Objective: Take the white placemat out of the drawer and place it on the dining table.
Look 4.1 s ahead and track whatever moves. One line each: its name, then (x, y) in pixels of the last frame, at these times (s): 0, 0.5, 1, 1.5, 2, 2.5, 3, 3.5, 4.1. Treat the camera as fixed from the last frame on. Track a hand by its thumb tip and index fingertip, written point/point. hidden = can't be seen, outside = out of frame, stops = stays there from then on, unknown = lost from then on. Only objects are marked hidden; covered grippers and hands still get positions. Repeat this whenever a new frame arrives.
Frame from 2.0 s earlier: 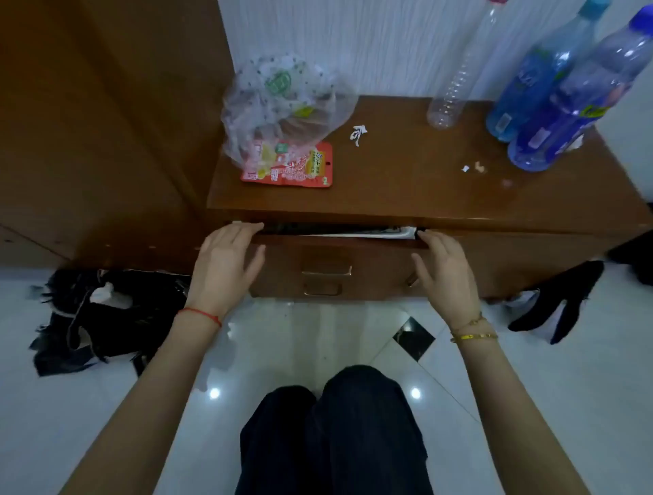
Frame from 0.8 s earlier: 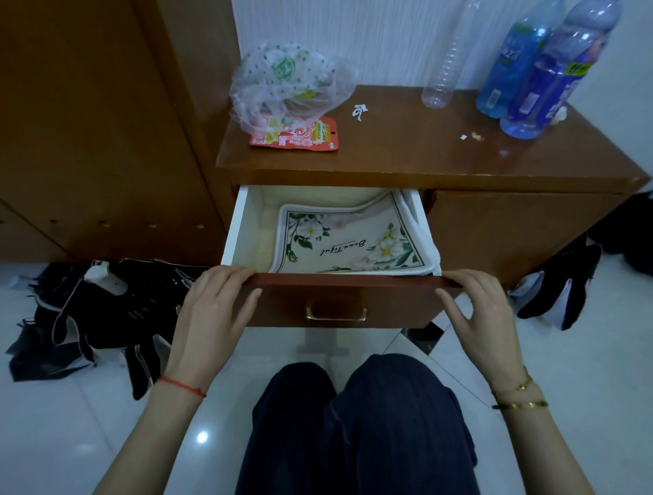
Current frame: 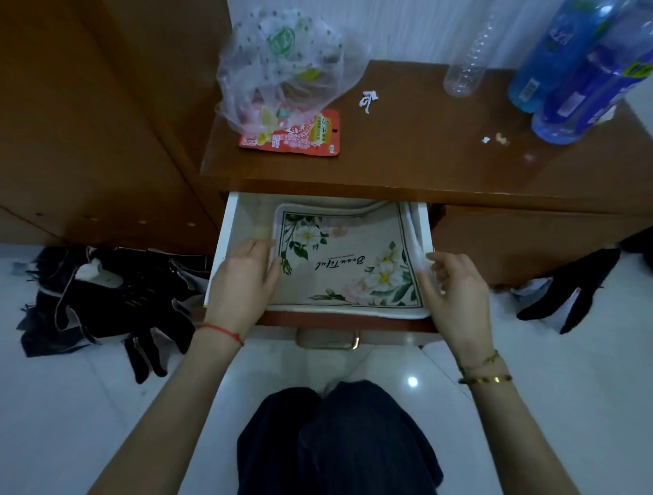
left hand: (276, 259)/(272, 244) (275, 287)/(263, 299) (269, 289)/(263, 295) (224, 297)/(233, 283) unknown
right hand: (421, 270)/(429, 255) (421, 280)/(426, 259) (433, 280)/(437, 268) (505, 328)/(503, 304) unknown

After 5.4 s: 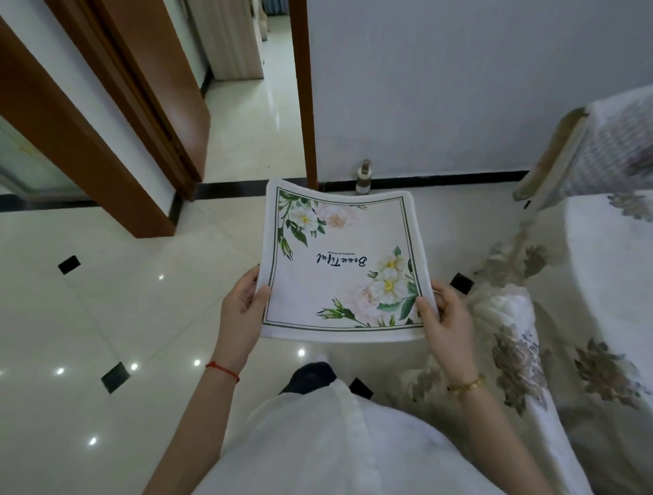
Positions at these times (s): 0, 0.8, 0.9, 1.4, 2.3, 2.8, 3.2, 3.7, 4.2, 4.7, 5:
white floral placemat: (345, 262) (441, 101) (463, 81) (531, 45) outside outside outside outside outside outside outside
left hand: (269, 287)/(273, 263) (391, 99)/(397, 89) (412, 80)/(420, 70) (485, 40)/(492, 38) outside outside outside outside outside outside outside
right hand: (420, 300)/(421, 285) (481, 140)/(489, 133) (501, 119)/(509, 111) (556, 77)/(564, 71) outside outside outside outside outside outside outside

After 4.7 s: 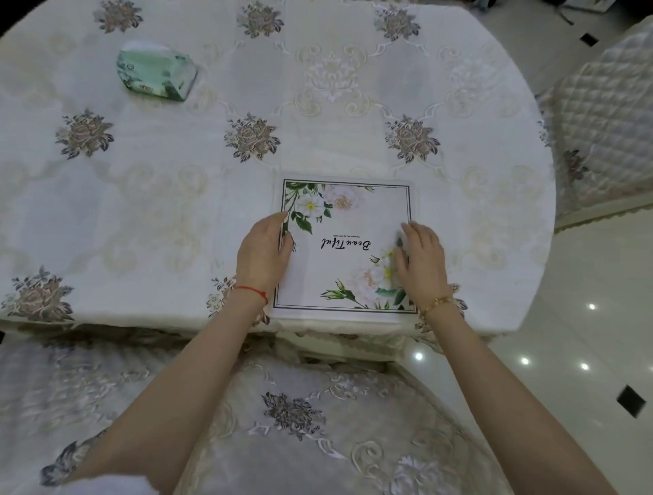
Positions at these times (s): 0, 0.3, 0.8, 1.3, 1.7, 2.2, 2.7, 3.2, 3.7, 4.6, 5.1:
left hand: (285, 233)/(283, 212) (320, 202)/(321, 177) (312, 208)/(299, 183) (327, 237)/(326, 212) (299, 255)/(291, 228) (308, 296)/(297, 263) (319, 312)/(312, 276) (304, 289)/(291, 256) (325, 206)/(327, 182) (308, 256)/(298, 227) (313, 302)/(303, 268)
right hand: (401, 248)/(407, 229) (352, 207)/(356, 182) (384, 210)/(395, 185) (361, 233)/(365, 207) (399, 253)/(408, 227) (378, 296)/(384, 264) (354, 311)/(364, 278) (403, 286)/(412, 258) (339, 205)/(342, 181) (376, 252)/(387, 224) (360, 299)/(374, 265)

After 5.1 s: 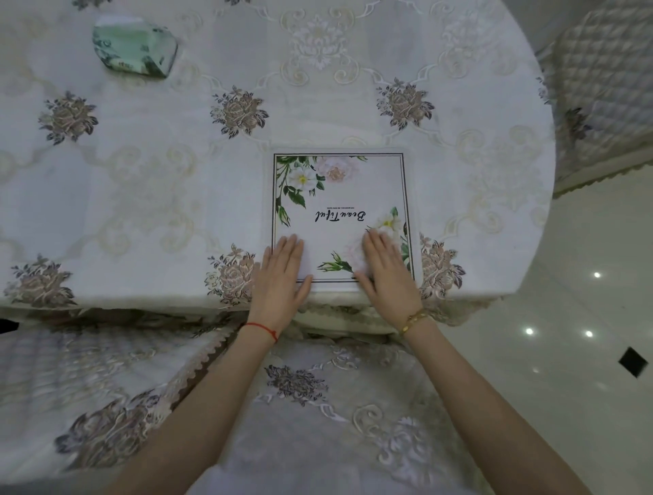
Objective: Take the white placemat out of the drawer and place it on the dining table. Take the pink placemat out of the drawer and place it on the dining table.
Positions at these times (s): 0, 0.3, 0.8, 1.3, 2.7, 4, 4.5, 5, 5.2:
left hand: (310, 273)/(298, 241) (306, 281)/(294, 248) (293, 310)/(296, 286) (390, 382)/(395, 355) outside outside outside outside outside
right hand: (357, 269)/(370, 235) (376, 279)/(391, 247) (440, 319)/(446, 294) (586, 475)/(592, 446) outside outside outside outside outside

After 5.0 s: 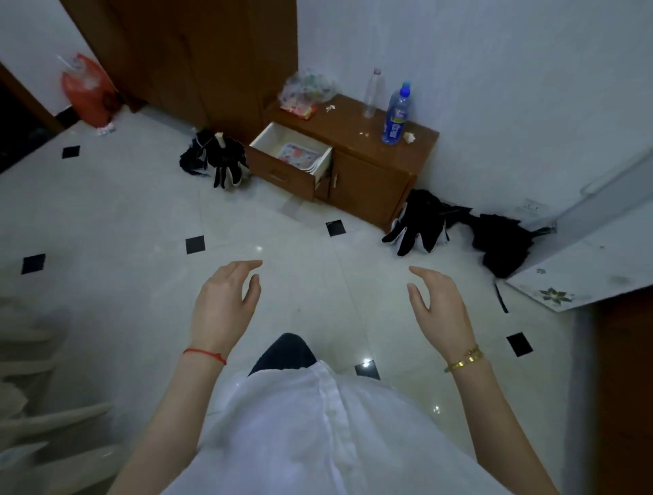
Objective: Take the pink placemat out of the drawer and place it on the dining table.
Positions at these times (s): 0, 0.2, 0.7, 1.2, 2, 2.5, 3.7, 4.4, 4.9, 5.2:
pink floral placemat: (299, 156) (299, 156) (299, 156) (299, 156) (299, 156) (295, 156) (290, 150) (293, 87) (300, 80) (280, 99)
left hand: (252, 279)/(257, 265) (246, 234)/(249, 223) (212, 89)/(216, 84) (231, 45)/(234, 41) (261, 91)/(264, 93) (273, 144)/(274, 146) (259, 139)/(262, 139) (252, 65)/(262, 60) (269, 48)/(280, 40) (268, 58)/(281, 57)
right hand: (412, 288)/(412, 271) (381, 240)/(381, 228) (323, 110)/(324, 103) (313, 68)/(315, 64) (309, 114)/(314, 116) (313, 155)/(317, 156) (306, 152)/(311, 152) (301, 102)/(310, 100) (280, 95)/(290, 96) (235, 106)/(244, 112)

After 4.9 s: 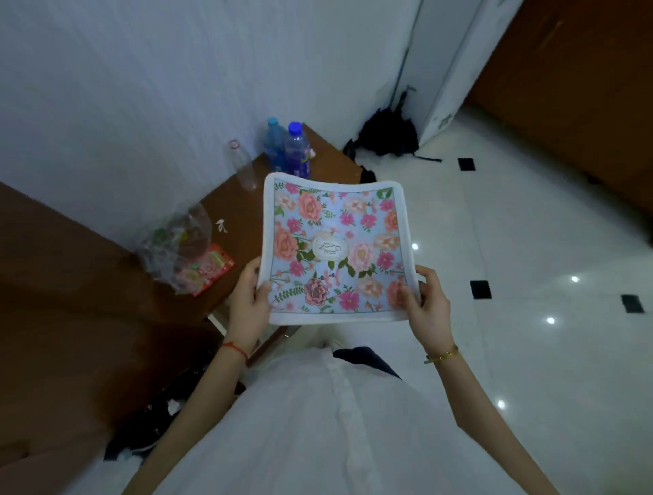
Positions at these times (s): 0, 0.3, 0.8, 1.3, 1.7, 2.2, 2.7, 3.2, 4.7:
pink floral placemat: (336, 250) (396, 292) (561, 485) outside outside outside outside outside outside
left hand: (268, 282)/(271, 259) (315, 288)/(327, 266) (468, 398)/(491, 383) outside outside outside outside outside outside
right hand: (402, 286)/(410, 272) (451, 362)/(468, 349) outside outside outside outside outside outside outside

